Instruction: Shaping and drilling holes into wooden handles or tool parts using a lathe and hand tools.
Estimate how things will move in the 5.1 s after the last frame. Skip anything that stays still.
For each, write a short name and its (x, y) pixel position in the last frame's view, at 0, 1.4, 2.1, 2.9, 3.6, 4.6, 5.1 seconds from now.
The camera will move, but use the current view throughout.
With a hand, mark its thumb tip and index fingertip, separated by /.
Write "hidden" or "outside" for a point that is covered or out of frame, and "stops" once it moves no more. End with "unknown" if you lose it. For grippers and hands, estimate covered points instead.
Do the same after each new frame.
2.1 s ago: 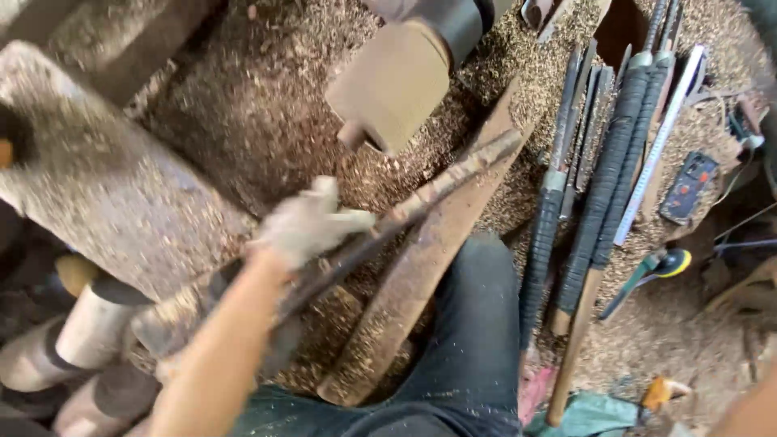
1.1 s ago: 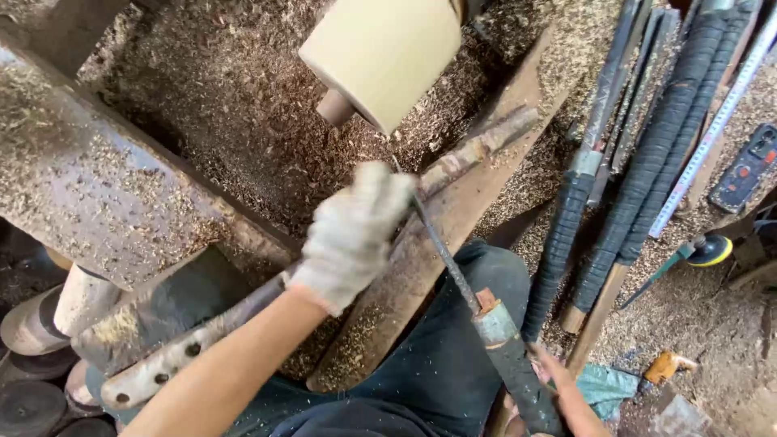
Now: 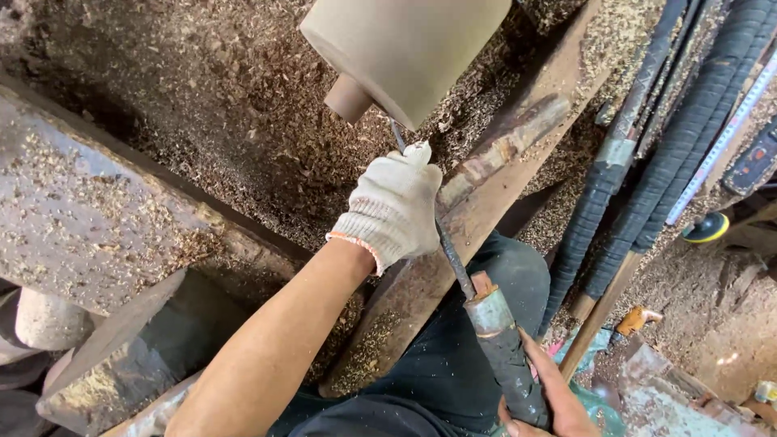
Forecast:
turning chisel with worn black-wrapped handle: (495, 325) (497, 323) (494, 321) (498, 314) (496, 312) (505, 305) (516, 295)
left hand: (422, 227)/(418, 198) (416, 219)/(416, 198) (413, 224)/(415, 196) (417, 225)/(416, 182) (416, 224)/(417, 184) (417, 222)/(412, 188) (420, 226)/(408, 186)
right hand: (507, 408)/(523, 335) (514, 407)/(528, 334) (506, 396)/(513, 320) (519, 361)/(524, 314) (510, 380)/(519, 307) (526, 371)/(532, 305) (547, 365)/(553, 295)

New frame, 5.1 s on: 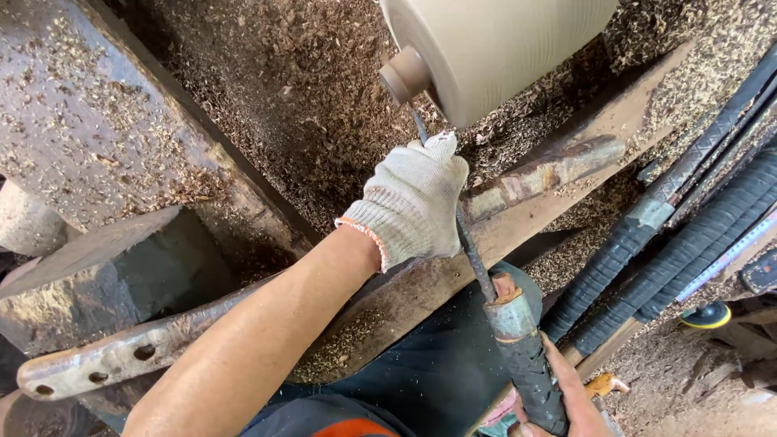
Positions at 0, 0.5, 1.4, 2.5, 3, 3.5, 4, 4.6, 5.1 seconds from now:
turning chisel with worn black-wrapped handle: (515, 334) (526, 331) outside (749, 165) stops
turning chisel with twisted shaft and black-wrapped handle: (617, 252) (617, 252) (617, 252) (598, 237) outside (600, 398) (568, 393) (536, 387) (554, 382)
long wooden tool-rest bar with three holes: (486, 200) (486, 200) (486, 200) (486, 200) (338, 259) (394, 298) (565, 234) stops
left hand: (443, 234)/(443, 189) (446, 234)/(442, 196) (440, 111)/(421, 50) (505, 167)/(468, 72) (315, 306)/(290, 274) (373, 344)/(342, 314) (511, 257)/(549, 204) (497, 242)/(494, 221) (497, 243)/(491, 226)
right hand: (524, 414)/(548, 344) (541, 405)/(565, 340) outside (544, 319)/(557, 293) outside outside/(613, 388) outside/(577, 387) outside/(550, 377) outside/(567, 367)

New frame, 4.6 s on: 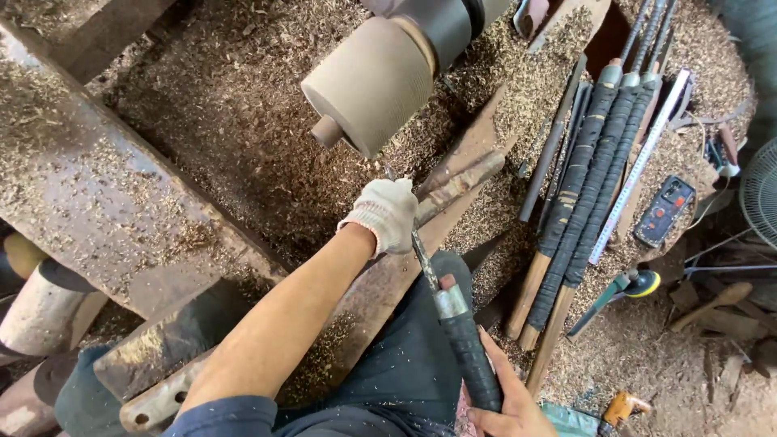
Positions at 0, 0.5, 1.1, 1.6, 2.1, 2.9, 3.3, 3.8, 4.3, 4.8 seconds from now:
turning chisel with twisted shaft and black-wrapped handle: (466, 344) (489, 334) (473, 345) (484, 343) (495, 333) (536, 354) (535, 357) (481, 339) (481, 342) (503, 325)
left hand: (398, 231)/(395, 219) (398, 231)/(393, 222) (399, 232)/(395, 218) (401, 234)/(396, 217) (399, 239)/(394, 220) (385, 334)/(358, 286) (398, 338)/(379, 287) (407, 240)/(401, 216) (405, 234)/(398, 220) (412, 242)/(400, 218)
right hand: (473, 419)/(476, 334) (492, 402)/(484, 320) (470, 416)/(473, 330) (482, 410)/(479, 325) (495, 401)/(486, 318) (526, 399)/(518, 321) (535, 398)/(521, 313) (490, 404)/(493, 324) (473, 401)/(480, 320) (497, 393)/(491, 313)

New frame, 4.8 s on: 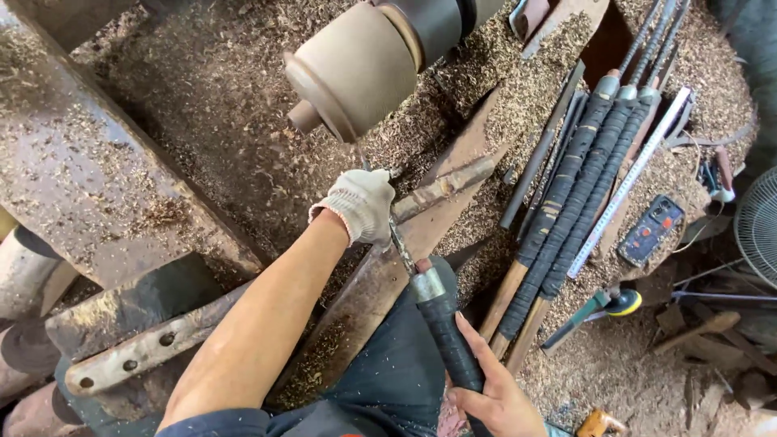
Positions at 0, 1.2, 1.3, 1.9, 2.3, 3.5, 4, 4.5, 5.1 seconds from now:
turning chisel with twisted shaft and black-wrapped handle: (446, 331) (454, 326) (448, 330) (422, 344) (440, 336) (462, 316) (444, 333) (443, 332) (467, 319)
left hand: (381, 238)/(372, 213) (376, 232)/(371, 212) (378, 237)/(373, 210) (380, 243)/(377, 212) (380, 240)/(376, 204) (379, 238)/(365, 211) (378, 241)/(371, 210) (387, 228)/(385, 202) (392, 227)/(384, 201)
right hand: (450, 400)/(455, 318) (462, 392)/(463, 313) (453, 399)/(459, 318) (412, 405)/(438, 328) (438, 405)/(453, 320) (474, 376)/(470, 297) (444, 401)/(457, 317) (438, 399)/(456, 317) (473, 387)/(479, 306)

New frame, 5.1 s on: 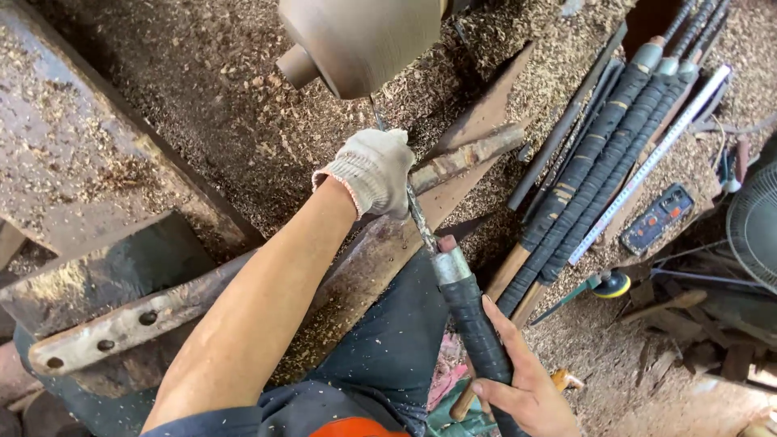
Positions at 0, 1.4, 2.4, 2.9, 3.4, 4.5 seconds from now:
turning chisel with twisted shaft and black-wrapped handle: (471, 318) (498, 290) (452, 325) (473, 313) (490, 300) (487, 298)
right hand: (470, 386)/(482, 300) (520, 351)/(501, 270) (446, 396)/(467, 316) (480, 384)/(486, 296) (504, 370)/(499, 283) (503, 366)/(495, 277)

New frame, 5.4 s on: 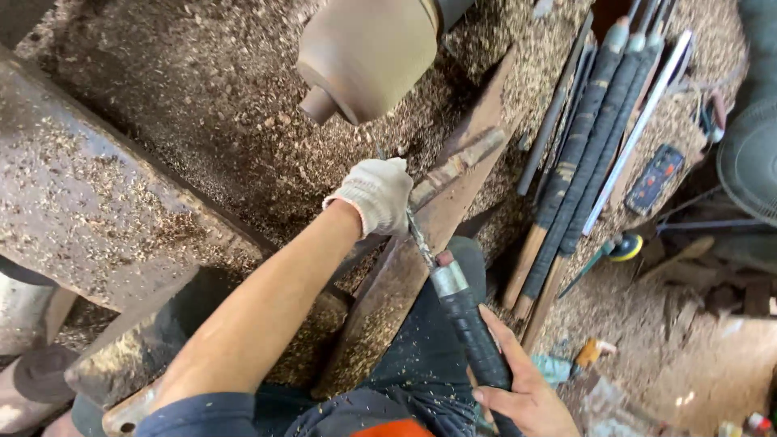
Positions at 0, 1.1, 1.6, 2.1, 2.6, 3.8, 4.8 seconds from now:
turning chisel with twisted shaft and black-wrapped handle: (469, 328) (452, 334) (459, 330) (515, 336) (485, 320) (513, 298) (522, 280)
long wooden tool-rest bar with three holes: (358, 252) (358, 252) (358, 252) (376, 283) (375, 254) stops
left hand: (399, 220)/(389, 199) (387, 238)/(373, 204) (388, 236)/(374, 201) (399, 250)/(380, 215) (419, 217)/(412, 196) (423, 224)/(406, 201) (426, 222)/(407, 199)
right hand: (473, 397)/(481, 307) (457, 402)/(461, 321) (465, 390)/(468, 313) (527, 397)/(519, 317) (486, 386)/(493, 312) (533, 361)/(517, 289) (548, 333)/(519, 264)

